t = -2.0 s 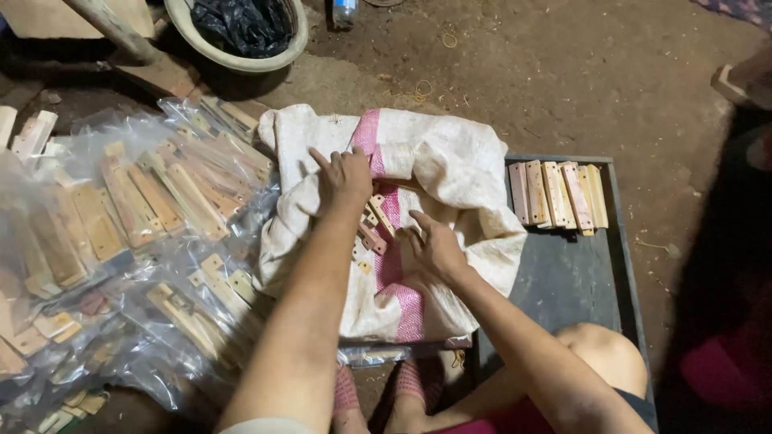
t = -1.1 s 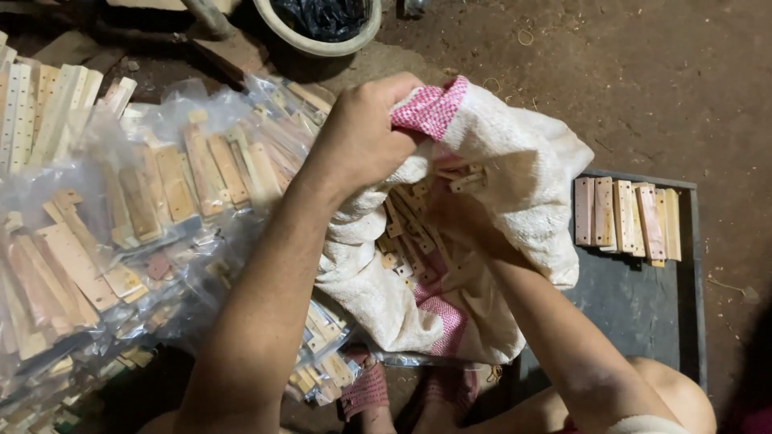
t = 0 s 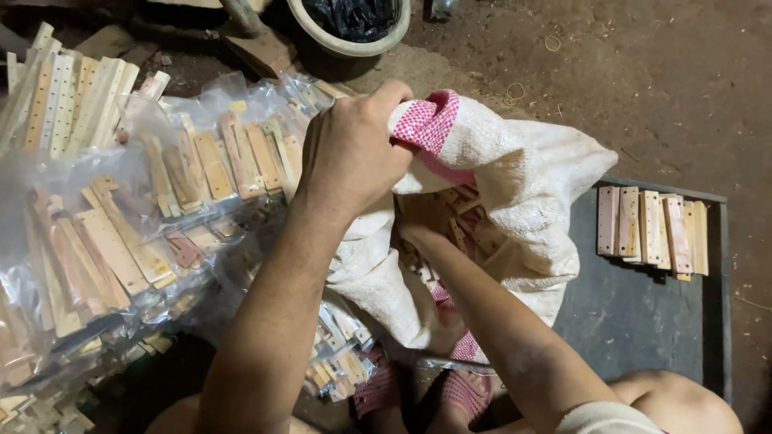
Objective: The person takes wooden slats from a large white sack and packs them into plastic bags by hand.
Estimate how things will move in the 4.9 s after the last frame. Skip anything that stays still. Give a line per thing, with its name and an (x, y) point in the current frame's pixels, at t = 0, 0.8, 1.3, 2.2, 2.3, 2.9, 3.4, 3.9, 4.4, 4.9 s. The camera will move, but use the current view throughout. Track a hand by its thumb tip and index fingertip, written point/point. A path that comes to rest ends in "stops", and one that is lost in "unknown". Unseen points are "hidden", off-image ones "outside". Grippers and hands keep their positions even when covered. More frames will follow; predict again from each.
white woven sack with pink stripe: (464, 223) (442, 229) (441, 219) (450, 244) (445, 242) (452, 228) stops
clear plastic bag: hidden hidden hidden hidden hidden hidden (512, 424) (473, 378) (482, 390) (477, 411)
left hand: (397, 131)/(404, 111) (421, 162)/(417, 172) (407, 187)/(389, 188) (481, 344)/(453, 285) (438, 341)/(440, 317) (427, 277)/(433, 268) (463, 344)/(451, 303) (439, 352)/(439, 343) (497, 409)/(460, 365) (494, 396)/(498, 403)
right hand: (408, 210)/(417, 207) (433, 208)/(428, 200) (417, 239)/(424, 214) (486, 283)/(487, 302) (480, 328)/(484, 362) (459, 333)/(461, 341) (474, 374)/(480, 390) (525, 377)/(513, 363) (495, 338)/(489, 343) (506, 347)/(498, 357)

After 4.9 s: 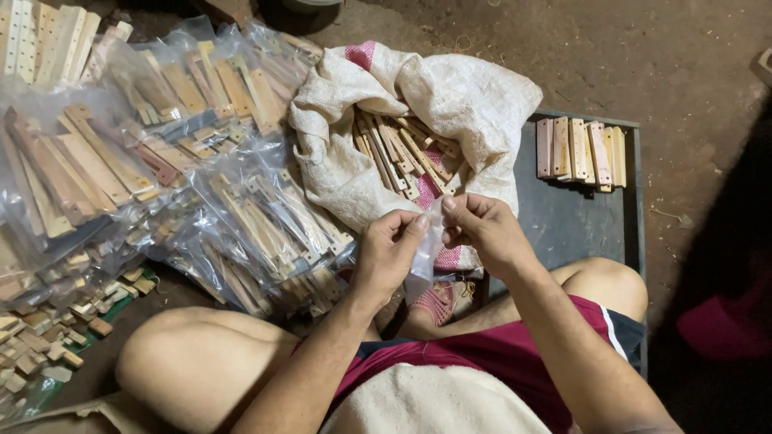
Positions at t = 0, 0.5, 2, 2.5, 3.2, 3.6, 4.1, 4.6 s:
clear plastic bag: (427, 247) (457, 237) (537, 147) (551, 160) (541, 164) (551, 165) (526, 175) (531, 155)
wide pale wooden slat: hidden hidden (587, 151) (579, 157) (660, 123) (560, 170) hidden hidden
wide brown wooden slat: hidden hidden hidden hidden hidden hidden (587, 122) (562, 141)
left hand: (436, 219)/(441, 229) (461, 203)/(453, 209) (516, 134)/(517, 129) (549, 131)/(546, 131) (543, 134)/(540, 144) (555, 144)/(556, 146) (528, 150)/(527, 151) (533, 140)/(532, 139)
right hand: (447, 199)/(443, 215) (462, 188)/(459, 217) (596, 151)/(601, 150) (568, 180)/(585, 185) (728, 146)/(712, 158) (573, 161)/(575, 170) (564, 144)/(563, 155) (549, 171)/(560, 175)

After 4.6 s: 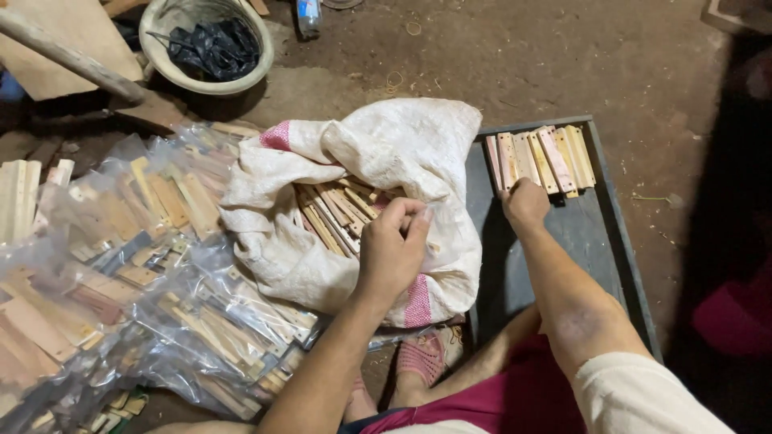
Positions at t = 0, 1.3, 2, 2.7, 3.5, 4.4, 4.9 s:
clear plastic bag: (434, 231) (425, 249) (415, 246) (425, 264) (412, 263) (330, 253) (349, 256)
wide brown wooden slat: (507, 160) (481, 249) (465, 234) (436, 240) hidden hidden hidden
left hand: (430, 216)/(431, 214) (414, 219)/(416, 220) (404, 222)/(407, 225) (422, 243)/(426, 240) (381, 258)/(386, 252) (298, 244)/(304, 234) (326, 243)/(333, 235)
right hand: (502, 193)/(515, 194) (521, 228)/(534, 239) (507, 221)/(521, 233) (435, 233)/(456, 216) (444, 250)/(429, 234) (334, 265)/(345, 244) (350, 256)/(352, 240)

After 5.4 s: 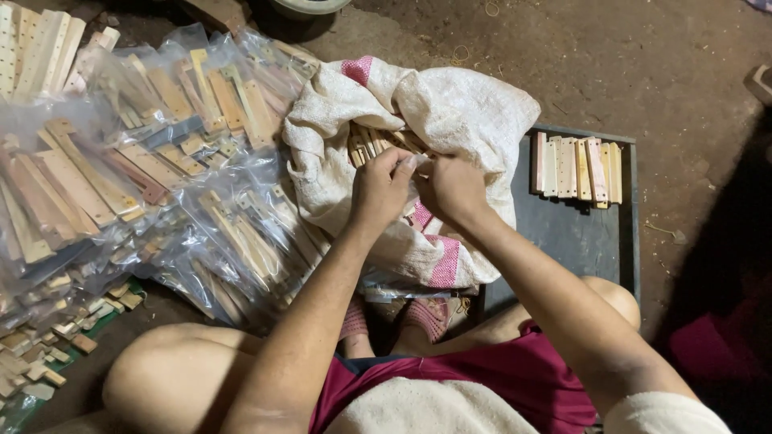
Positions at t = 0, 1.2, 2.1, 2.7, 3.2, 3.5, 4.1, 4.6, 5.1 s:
clear plastic bag: (414, 181) (407, 170) (407, 192) (410, 188) (400, 157) (338, 237) (253, 200) (264, 218) (264, 218)
left hand: (411, 163)/(417, 163) (387, 155)/(391, 154) (405, 175)/(411, 174) (398, 179)/(401, 164) (431, 204)/(418, 178) (335, 208)/(322, 194) (262, 226)/(245, 221) (335, 214)/(354, 213) (386, 196)/(370, 209)
right hand: (422, 183)/(423, 183) (564, 141)/(556, 141) (417, 191)/(418, 196) (429, 181)/(423, 175) (442, 137)/(421, 106) (348, 305)/(352, 292) (277, 262)/(268, 237) (341, 265)/(331, 233) (427, 265)/(425, 261)

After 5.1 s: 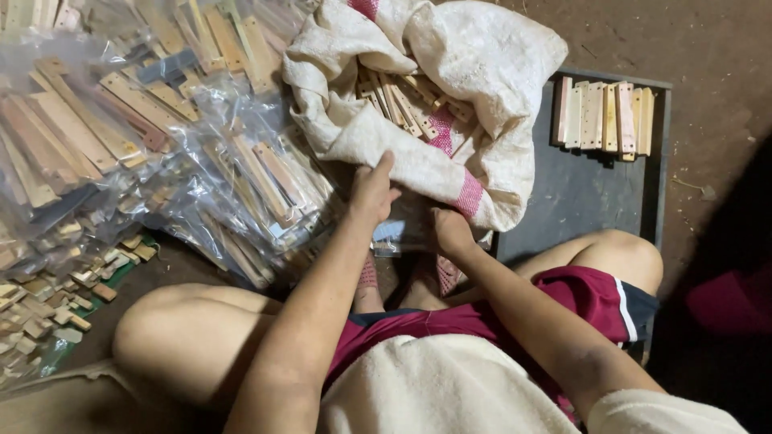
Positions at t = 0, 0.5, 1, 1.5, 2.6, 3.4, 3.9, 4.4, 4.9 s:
clear plastic bag: hidden hidden hidden (453, 246) (462, 224) (523, 173) (500, 128) (493, 126) (492, 135)
wide whitish wooden slat: hidden hidden hidden hidden hidden hidden (596, 101) (596, 101) (574, 128)
pink wooden slat: (563, 110) (563, 110) (563, 110) (563, 110) (563, 110) (563, 110) (563, 110) (563, 110) (544, 134)
left hand: (390, 148)/(374, 164) (380, 150)/(367, 166) (377, 154)/(364, 169) (427, 233)/(430, 214) (481, 204)/(470, 193) (521, 119)/(527, 113) (498, 118)/(494, 110) (480, 119)/(472, 106) (479, 116)/(475, 115)
right hand: (432, 223)/(431, 219) (437, 221)/(439, 227) (432, 238)/(434, 228) (424, 195)/(430, 201) (480, 159)/(487, 183) (553, 102)/(567, 136) (520, 111)/(532, 97) (558, 136)/(572, 144) (541, 166)/(558, 168)

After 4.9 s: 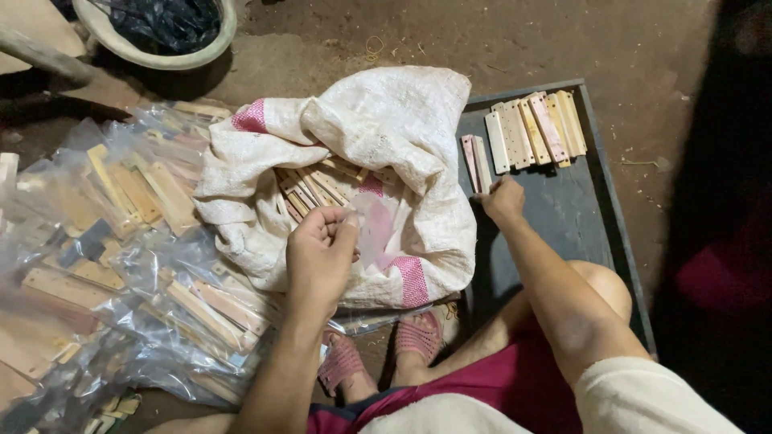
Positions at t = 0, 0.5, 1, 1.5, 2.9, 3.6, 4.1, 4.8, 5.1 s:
clear plastic bag: (374, 231) (377, 241) (396, 253) (383, 233) (398, 252) (448, 254) (371, 275) (233, 319) (219, 295)
wide whitish wooden slat: (482, 165) (443, 249) (385, 254) (367, 250) hidden hidden hidden hidden hidden
pink wooden slat: (470, 164) (443, 192) (443, 192) (467, 165) hidden (376, 276) hidden hidden hidden
left hand: (354, 222)/(354, 217) (359, 226)/(362, 226) (381, 233)/(385, 229) (352, 223)/(362, 224) (381, 235)/(391, 234) (342, 209)/(362, 209) (282, 267)/(291, 241) (176, 312)/(190, 302) (184, 300)/(200, 293)
right hand: (476, 197)/(493, 193) (518, 207)/(520, 190) (405, 236)/(411, 237) (477, 184)/(490, 178) (412, 221)/(430, 200) (439, 238)/(423, 248) (376, 240)/(363, 238) (313, 172)/(324, 177) (370, 211)/(364, 194)

